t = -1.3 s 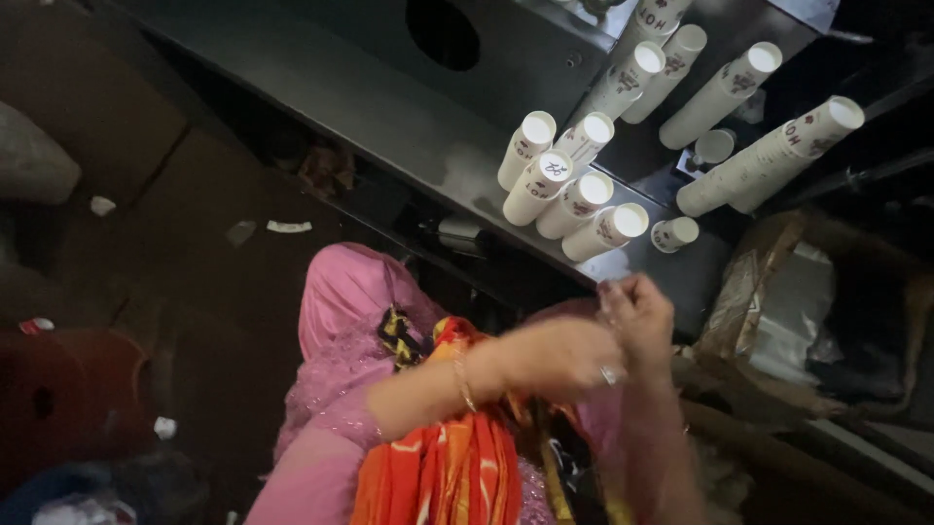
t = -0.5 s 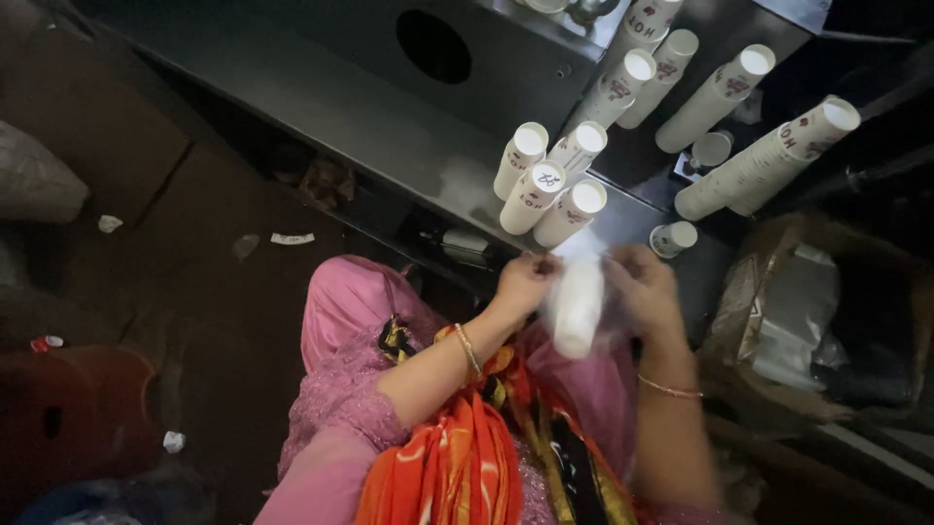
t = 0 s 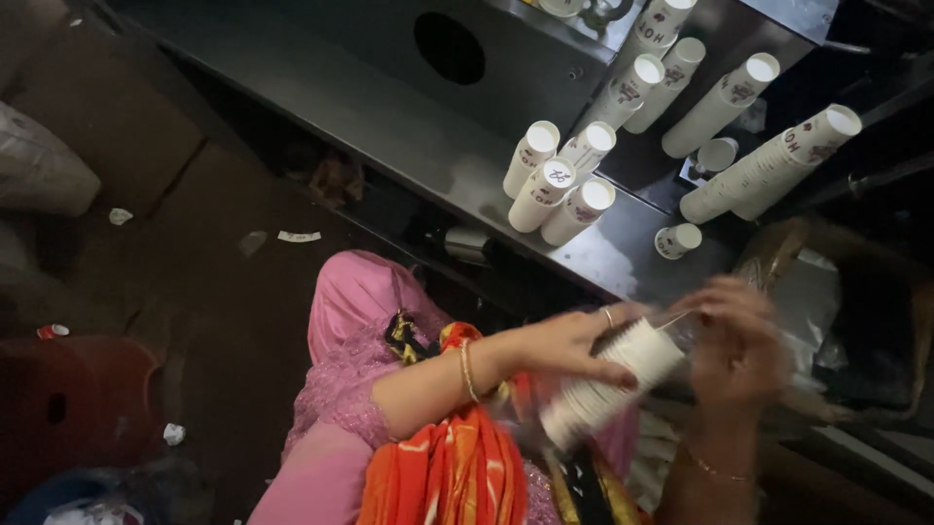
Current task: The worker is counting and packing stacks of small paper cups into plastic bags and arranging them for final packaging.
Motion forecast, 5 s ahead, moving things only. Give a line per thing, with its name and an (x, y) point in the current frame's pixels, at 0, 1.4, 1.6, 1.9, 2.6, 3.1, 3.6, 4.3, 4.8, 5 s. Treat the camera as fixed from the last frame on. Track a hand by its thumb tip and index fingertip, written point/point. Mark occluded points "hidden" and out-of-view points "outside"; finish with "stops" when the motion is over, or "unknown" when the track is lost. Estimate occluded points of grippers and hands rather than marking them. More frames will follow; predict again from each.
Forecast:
short stack of paper cups: (587, 149) (642, 202) (625, 262) (619, 270) (621, 248) (621, 248) (621, 248) (621, 248) (625, 263) (573, 321)
clear plastic bag: hidden hidden hidden hidden hidden (703, 335) (676, 390) (634, 355) (645, 245) (569, 323)
left hand: (627, 383)/(647, 322) (515, 248)/(516, 236) (530, 262)/(528, 252) (543, 280)/(539, 273) (570, 283)/(570, 282) (625, 290)/(628, 289) (635, 339)/(654, 323) (625, 378)/(638, 372) (586, 261)/(589, 259) (563, 285)/(567, 280)
right hand: (679, 320)/(695, 316) (638, 217)/(654, 198) (634, 271)/(660, 256) (622, 283)/(660, 265) (803, 309)/(811, 308) (729, 348)/(722, 338) (643, 345)/(637, 326) (624, 301)/(626, 310) (630, 256)/(638, 234) (618, 278)/(612, 273)

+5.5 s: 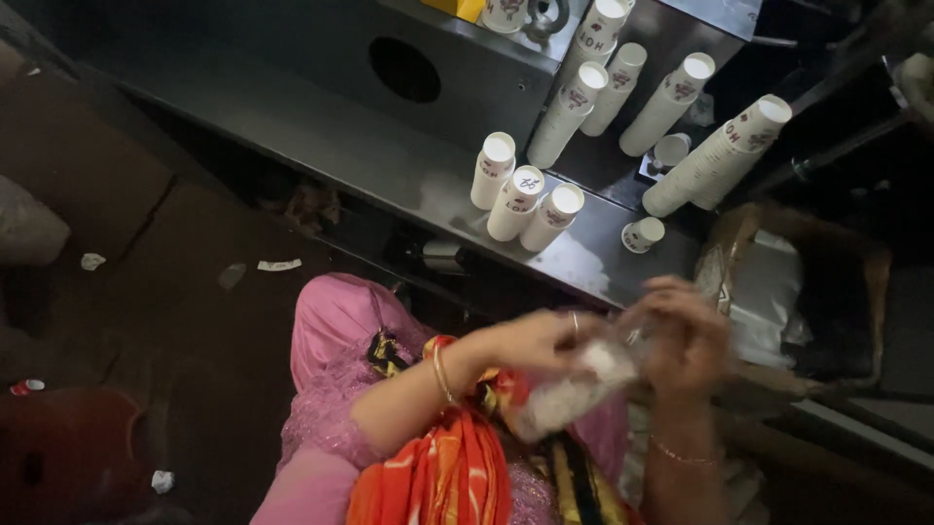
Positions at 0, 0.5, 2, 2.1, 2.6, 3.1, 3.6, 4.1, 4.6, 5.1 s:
tall stack of paper cups: hidden hidden hidden hidden (583, 296) (581, 266) (578, 247) (590, 252) (561, 194) (561, 194)
short stack of paper cups: hidden hidden hidden hidden hidden hidden hidden hidden (651, 229) (566, 261)
left hand: (595, 357)/(611, 325) (626, 386)/(616, 365) (630, 268)/(624, 261) (629, 265)/(624, 259) (528, 247)/(531, 234) (559, 300)/(550, 264) (539, 278)/(532, 284) (561, 274)/(560, 284) (557, 280)/(551, 280) (524, 290)/(520, 290)
right hand: (639, 310)/(637, 307) (605, 409)/(609, 368) outside outside (641, 340)/(651, 304) (582, 294)/(594, 234) (571, 269)/(586, 231) (577, 274)/(592, 241) (621, 244)/(658, 216) (542, 277)/(561, 259)

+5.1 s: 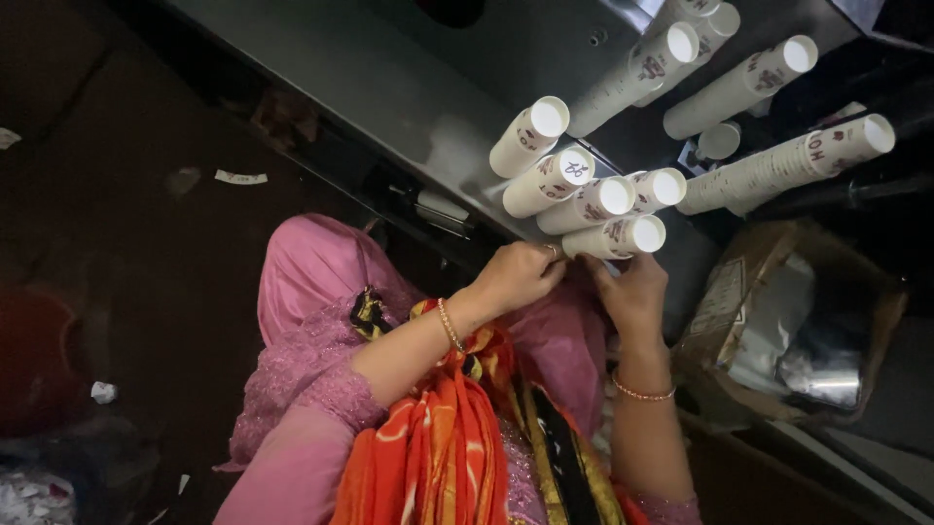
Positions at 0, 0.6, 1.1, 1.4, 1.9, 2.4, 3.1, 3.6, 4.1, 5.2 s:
short stack of paper cups: (613, 239) (616, 240) (634, 238) (634, 238) (634, 238) (634, 238) (634, 238) (630, 222) (646, 220) (633, 244)
short stack of paper cups: (587, 206) (587, 206) (588, 215) (612, 199) stops
tall stack of paper cups: (738, 88) (738, 88) (738, 88) (738, 88) (738, 88) (721, 104) (735, 220) (735, 220) (723, 224) (689, 191)
left hand: (564, 265)/(557, 262) (558, 260)/(550, 256) (526, 215)/(516, 202) (531, 231)/(518, 232) (555, 249)/(551, 253) (551, 260)/(545, 262) (583, 279)/(574, 280) (589, 258)/(582, 260) (584, 255)/(584, 252) (577, 261)/(564, 260)
right hand: (585, 253)/(608, 237) (651, 236)/(671, 216) (619, 230)/(630, 211) (661, 258)/(675, 237) (743, 172)/(756, 158) (761, 81)/(805, 54) (786, 240)/(814, 218) (647, 231)/(668, 222) (718, 228)/(743, 207) (631, 261)/(672, 227)

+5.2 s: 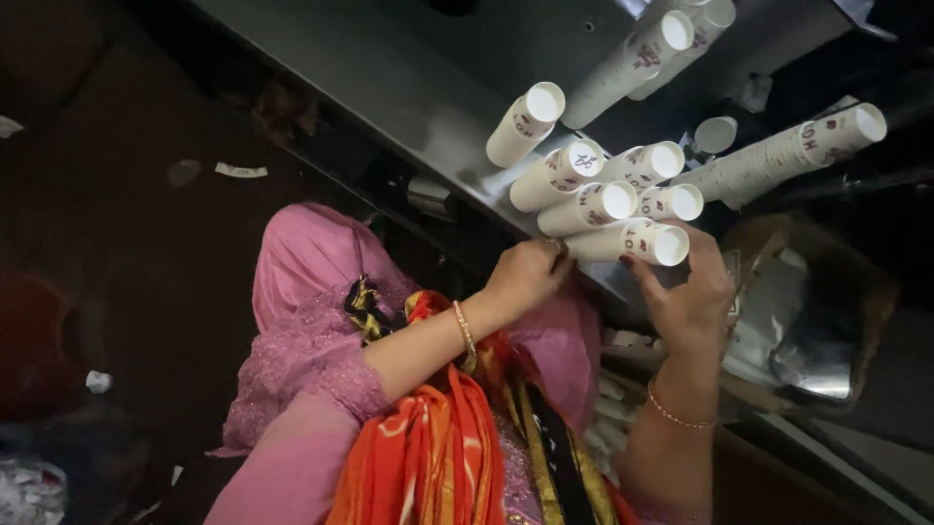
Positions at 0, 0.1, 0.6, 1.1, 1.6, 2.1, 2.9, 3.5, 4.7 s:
short stack of paper cups: (628, 242) (632, 242) (636, 243) (650, 218) (650, 218) (650, 218) (650, 218) (650, 218) (601, 341)
clear plastic bag: hidden hidden hidden hidden hidden (733, 321) (607, 377) (688, 291) (610, 334)
left hand: (574, 259)/(560, 258) (588, 257)/(573, 258) (611, 263)/(604, 265) (580, 280)/(573, 272) (574, 268)/(565, 269) (671, 279)/(667, 266) (638, 290)/(631, 308) (638, 228)/(653, 224) (577, 290)/(601, 269)
right hand: (626, 260)/(668, 226) (627, 260)/(668, 227) (632, 261)/(670, 229) (676, 234)/(702, 225) (749, 284)/(748, 273) (774, 326)/(763, 318) (654, 323)/(655, 332) (734, 219)/(736, 221) (699, 309)/(711, 307)

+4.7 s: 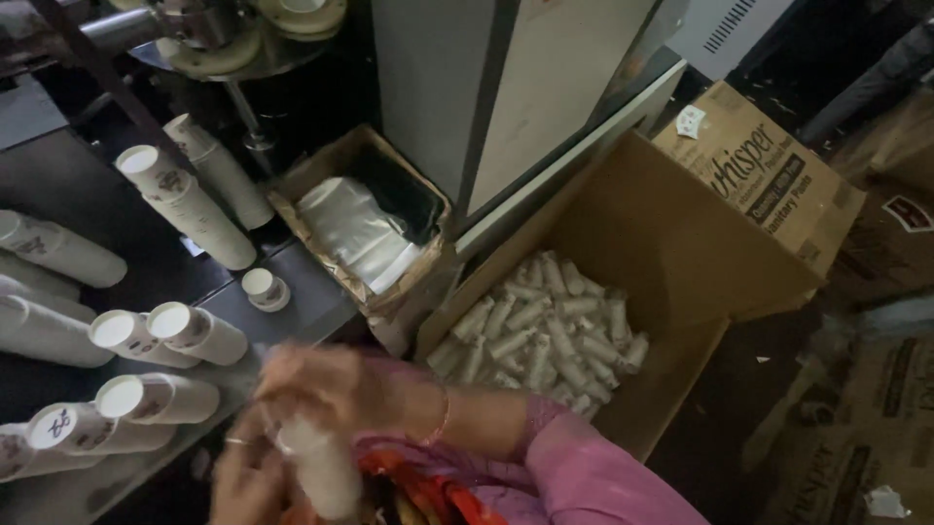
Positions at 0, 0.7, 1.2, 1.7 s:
short stack of paper cups: (318, 459) (479, 360) hidden hidden
clear plastic bag: (314, 449) (478, 353) hidden hidden
left hand: (287, 445)/(280, 408) (283, 428)/(279, 424) (269, 433)/(265, 434) (262, 415)/(257, 394)
right hand: (269, 405)/(266, 398) (446, 341)/(454, 333) (363, 239)/(336, 225) (307, 390)/(309, 383)

